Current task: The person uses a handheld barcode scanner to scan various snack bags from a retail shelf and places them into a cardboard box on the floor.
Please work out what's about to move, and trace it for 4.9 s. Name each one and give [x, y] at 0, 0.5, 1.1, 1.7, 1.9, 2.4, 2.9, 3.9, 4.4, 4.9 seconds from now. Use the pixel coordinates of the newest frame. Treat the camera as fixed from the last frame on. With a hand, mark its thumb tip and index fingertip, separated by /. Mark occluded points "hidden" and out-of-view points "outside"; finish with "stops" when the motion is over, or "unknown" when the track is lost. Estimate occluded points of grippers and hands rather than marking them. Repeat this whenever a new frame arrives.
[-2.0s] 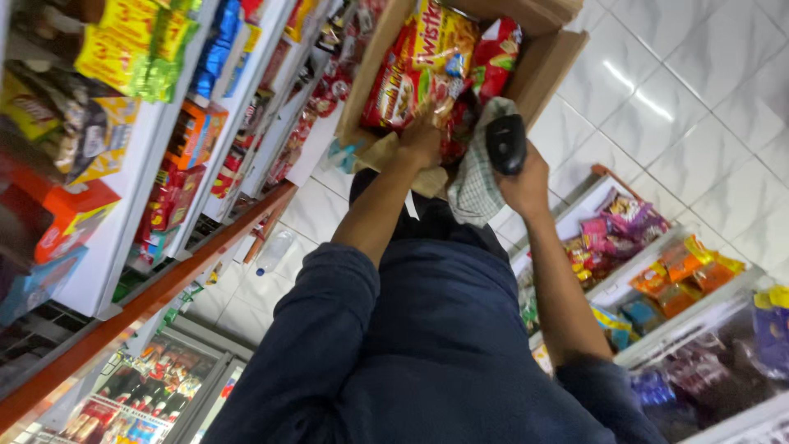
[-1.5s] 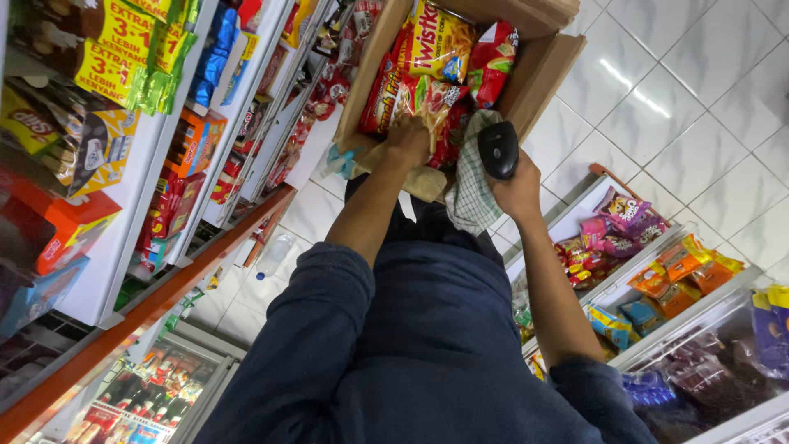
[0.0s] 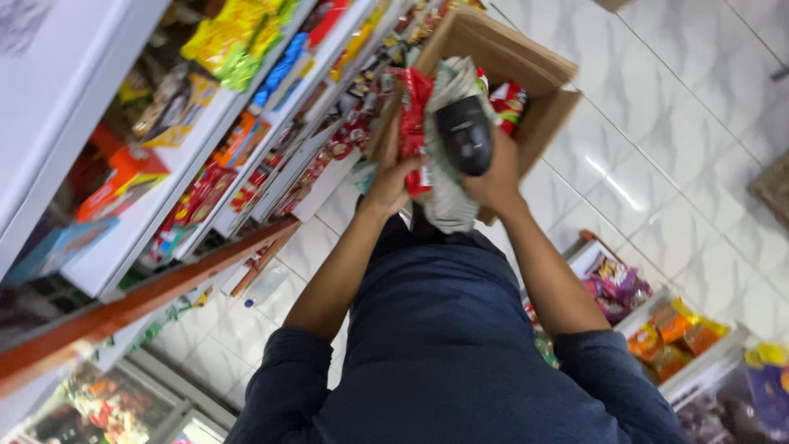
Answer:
black handheld barcode scanner: [465, 136] [386, 178] [345, 158] [245, 225] [240, 271] [227, 241] [242, 249] [290, 252] [410, 77] [421, 72]
green and white checkered cloth: [449, 123] [377, 130] [345, 189] [270, 237] [256, 271] [293, 305] [294, 315] [289, 192] [356, 111] [392, 102]
red French Fries snack bag: [414, 126] [349, 168] [288, 212] [210, 272] [189, 273] [194, 290] [212, 292] [247, 258] [266, 217] [302, 182]
left hand: [425, 163]/[403, 109] [362, 207]/[331, 155] [307, 272]/[260, 225] [233, 318]/[185, 277] [221, 315]/[172, 282] [230, 330]/[196, 306] [209, 320]/[208, 298] [256, 284]/[236, 254] [268, 250]/[243, 220] [304, 210]/[281, 187]
right hand: [452, 151]/[465, 127] [378, 196]/[380, 157] [325, 190]/[336, 166] [242, 251]/[243, 229] [243, 293]/[233, 266] [223, 278]/[224, 250] [241, 282]/[235, 243] [301, 272]/[292, 245] [376, 104]/[390, 81] [411, 98]/[416, 80]

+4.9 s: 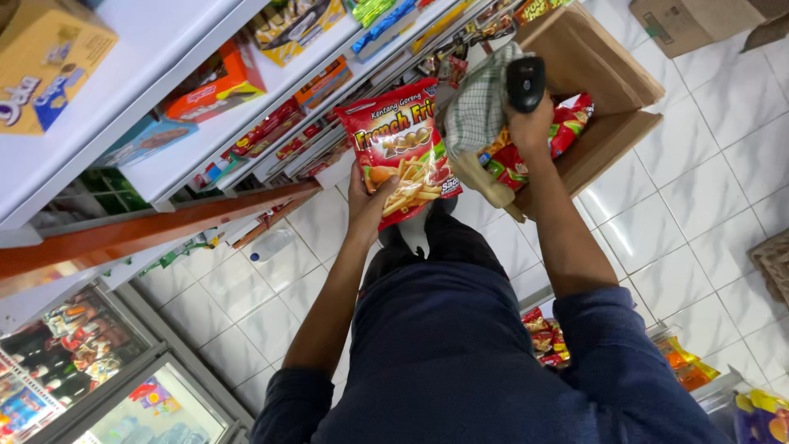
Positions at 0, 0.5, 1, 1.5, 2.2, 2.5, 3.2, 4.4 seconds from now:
black handheld barcode scanner: [525, 83] [508, 66] [450, 132] [318, 204] [321, 227] [311, 196] [458, 12] hidden
green and white checkered cloth: [478, 105] [471, 77] [468, 57] stops
red French Fries snack bag: [399, 152] [411, 145] [376, 150] [270, 210] [237, 227] [207, 198] [164, 93] hidden
left hand: [397, 178]/[374, 152] [407, 175]/[396, 156] [371, 181]/[366, 162] [310, 225]/[304, 209] [270, 259]/[260, 233] [290, 249]/[232, 213] [228, 197]/[221, 186] unknown
right hand: [507, 104]/[518, 89] [504, 82]/[511, 61] [429, 168]/[432, 133] [311, 229]/[306, 212] [313, 252]/[319, 248] [286, 239]/[294, 200] [409, 99]/[413, 16] unknown

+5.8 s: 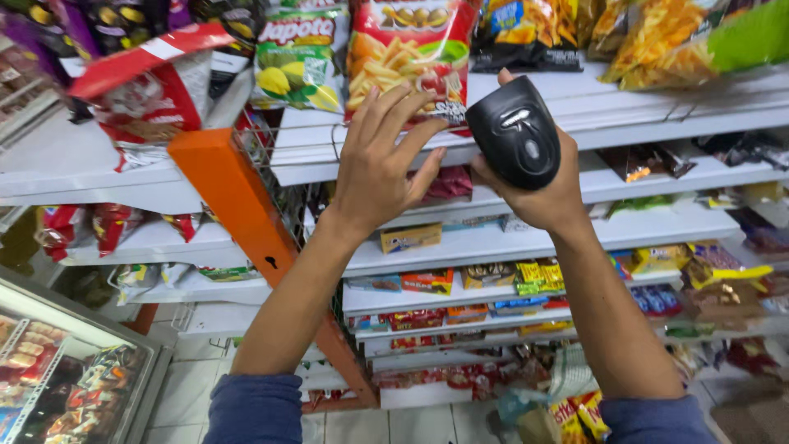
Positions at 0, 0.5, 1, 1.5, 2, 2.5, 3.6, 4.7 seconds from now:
black handheld barcode scanner: [514, 133] [525, 322] [536, 412] outside outside [549, 441] [497, 383] [464, 381]
red French Fries snack bag: outside outside outside outside outside [582, 436] [451, 396] [398, 368]
left hand: [439, 153]/[440, 125] [477, 310]/[481, 306] [511, 405]/[517, 396] outside outside outside/[534, 420] [432, 401]/[430, 385] [384, 388]/[382, 361]
right hand: [472, 168]/[495, 105] [489, 329]/[503, 305] [512, 419]/[524, 411] outside outside outside [481, 396]/[485, 385] [446, 384]/[450, 383]

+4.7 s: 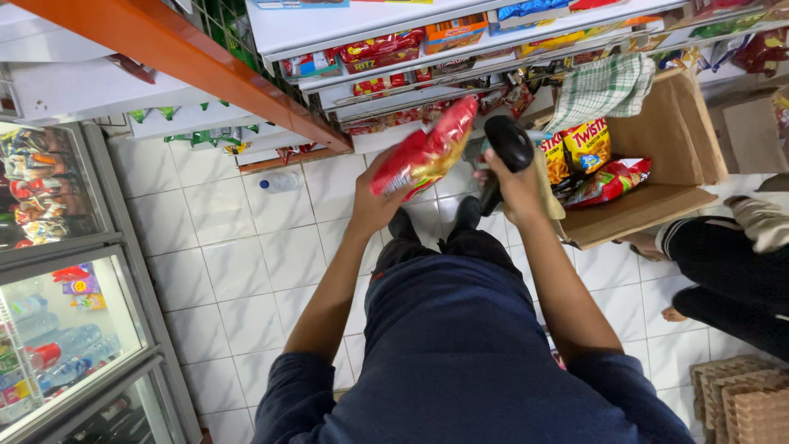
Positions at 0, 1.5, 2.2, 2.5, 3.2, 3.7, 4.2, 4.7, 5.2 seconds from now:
black handheld barcode scanner: [508, 144] [385, 158] [233, 190] [145, 196] outside [53, 194] [128, 183] [289, 168] [400, 210]
red French Fries snack bag: [425, 154] [295, 183] [109, 206] [18, 229] outside outside [11, 210] [163, 161] [303, 173]
left hand: [412, 182]/[401, 149] [285, 188]/[280, 172] [138, 227]/[117, 190] [77, 261]/[44, 220] outside outside [48, 224]/[48, 203] [167, 186]/[164, 131] [291, 175]/[306, 133]
right hand: [486, 154]/[488, 149] [364, 196]/[371, 162] [212, 226]/[221, 183] [133, 238]/[134, 197] outside [42, 221]/[54, 211] [111, 223]/[116, 184] [252, 193]/[275, 154] [350, 213]/[390, 185]

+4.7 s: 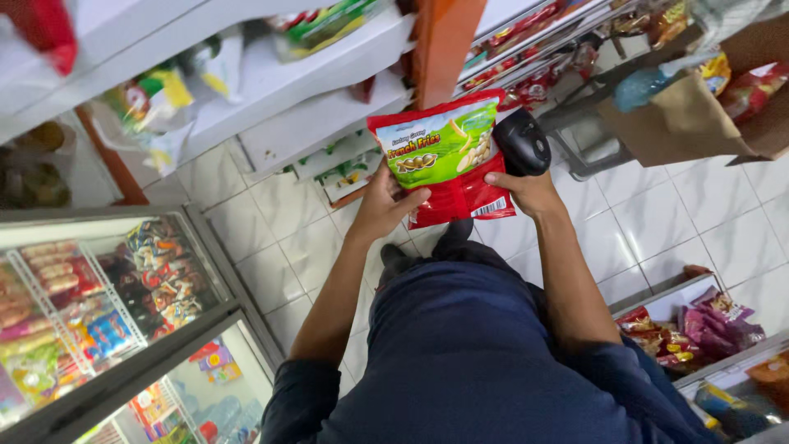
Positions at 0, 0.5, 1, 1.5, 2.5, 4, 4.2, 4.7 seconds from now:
black handheld barcode scanner: [521, 142] [660, 138] [785, 87] outside hidden hidden hidden hidden
red French Fries snack bag: [444, 160] [581, 124] outside outside hidden hidden hidden hidden
left hand: [425, 193]/[404, 146] [546, 140]/[542, 99] [729, 63]/outside outside unknown
right hand: [487, 180]/[497, 137] [606, 160]/[630, 122] [733, 87]/[756, 64] outside unknown

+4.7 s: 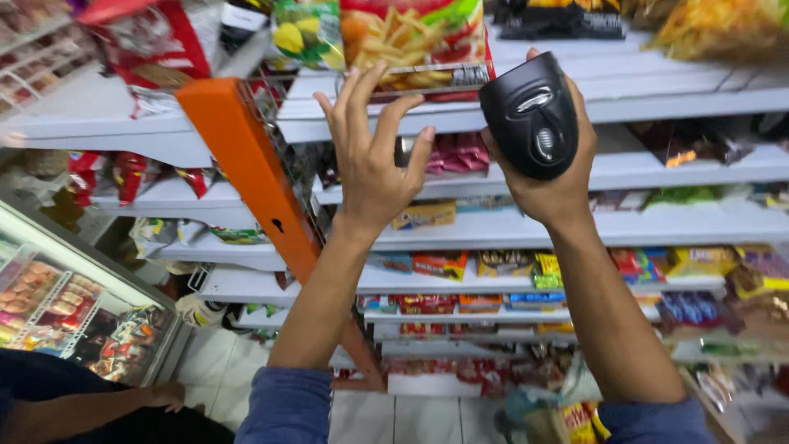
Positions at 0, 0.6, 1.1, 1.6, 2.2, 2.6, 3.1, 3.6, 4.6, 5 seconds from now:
black handheld barcode scanner: [530, 117] [613, 401] outside [605, 382] [615, 390] [625, 425] [634, 420] [647, 423] [612, 437] [616, 421]
green and white checkered cloth: [579, 376] [579, 376] [579, 376] [571, 378] [575, 372] [589, 421] [602, 420] [607, 418] [592, 400] [595, 388]
red French Fries snack bag: outside outside outside outside outside outside [567, 418] [588, 405] [664, 426] [670, 425]
left hand: [430, 129]/[419, 102] [540, 392]/[545, 392] outside outside/[563, 432] [557, 425]/[537, 394] [589, 438]/[573, 427] outside/[514, 433] [523, 419]/[516, 418] [564, 431]/[561, 436] [575, 438]/[568, 440]
right hand: [485, 139]/[534, 72] [575, 396]/[584, 389] outside [594, 388]/[592, 383] [606, 402]/[598, 388] [613, 438]/[618, 425] [620, 437]/[624, 433] [629, 437]/[631, 423] outside/[602, 407] [601, 430]/[604, 400]

